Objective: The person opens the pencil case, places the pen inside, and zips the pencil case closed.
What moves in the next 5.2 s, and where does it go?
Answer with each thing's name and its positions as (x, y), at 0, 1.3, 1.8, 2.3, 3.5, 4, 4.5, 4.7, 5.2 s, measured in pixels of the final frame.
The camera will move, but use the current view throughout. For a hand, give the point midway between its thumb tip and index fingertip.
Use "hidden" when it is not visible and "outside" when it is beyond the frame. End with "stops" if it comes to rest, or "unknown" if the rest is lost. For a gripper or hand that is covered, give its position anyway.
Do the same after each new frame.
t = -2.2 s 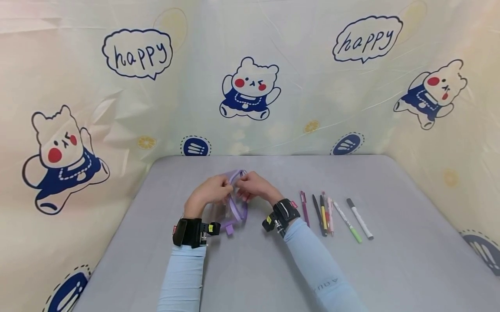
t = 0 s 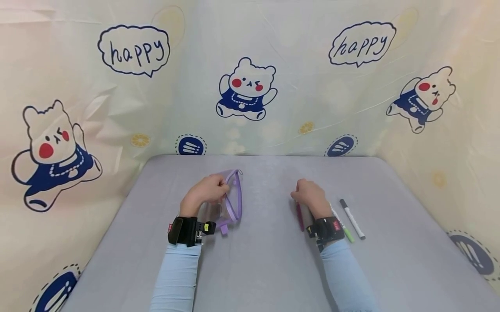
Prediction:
magenta pen: (300, 214) (297, 208) (291, 204) (287, 202) (255, 195) (245, 196) (237, 199) hidden hidden
right hand: (289, 194) (287, 196) (280, 192) (275, 191) (244, 185) (235, 184) (226, 186) (224, 186) (237, 190)

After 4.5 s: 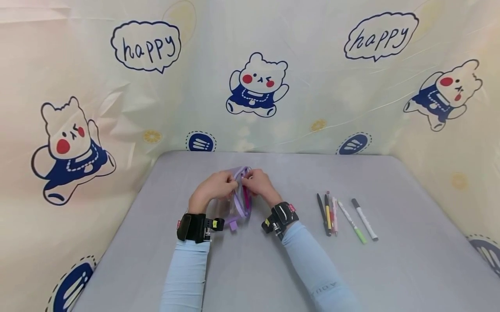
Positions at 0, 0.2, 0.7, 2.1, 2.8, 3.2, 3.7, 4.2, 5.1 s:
right hand: (235, 183) (234, 183) (246, 187) (300, 189) (307, 195) (305, 199) (306, 199) (313, 196) (312, 199)

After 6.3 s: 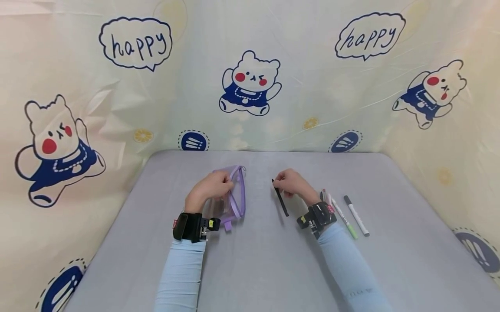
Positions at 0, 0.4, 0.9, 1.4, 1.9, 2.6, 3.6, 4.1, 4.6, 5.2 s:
black pen: (280, 198) (275, 196) (266, 194) (253, 192) (243, 193) (235, 193) hidden hidden hidden hidden
right hand: (268, 186) (262, 185) (254, 183) (243, 181) (234, 182) (233, 184) (261, 190) (276, 188) (294, 185) (307, 194)

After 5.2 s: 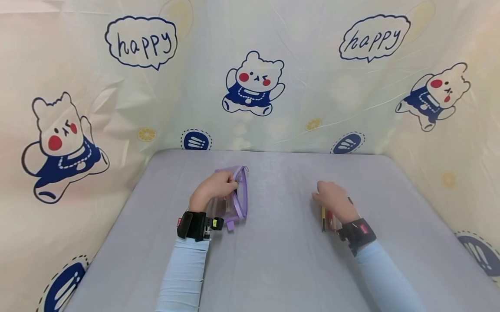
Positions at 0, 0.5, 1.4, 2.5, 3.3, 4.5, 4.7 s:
yellow and black pen: (323, 212) (320, 212) (323, 212) (311, 207) (291, 197) (266, 197) (262, 196)
right hand: (310, 195) (312, 201) (313, 204) (298, 197) (279, 188) (252, 188) (249, 187)

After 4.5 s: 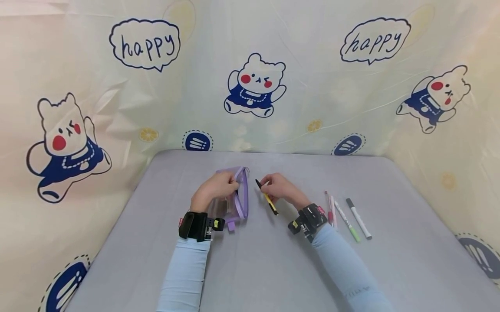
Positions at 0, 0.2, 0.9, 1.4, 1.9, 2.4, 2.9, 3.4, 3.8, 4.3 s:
yellow and black pen: (267, 198) (263, 197) (246, 194) (239, 197) stops
right hand: (253, 189) (250, 188) (235, 184) (228, 186) (235, 191) (256, 191) (288, 192) (312, 194) (321, 199) (324, 204)

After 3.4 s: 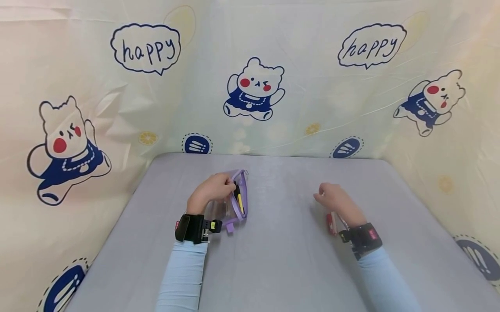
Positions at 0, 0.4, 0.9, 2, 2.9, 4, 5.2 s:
red and clear pen: (330, 216) (330, 216) (329, 215) (325, 209) (307, 199) (280, 193) (253, 194)
right hand: (311, 196) (320, 201) (323, 206) (314, 200) (296, 193) (269, 187) (241, 188)

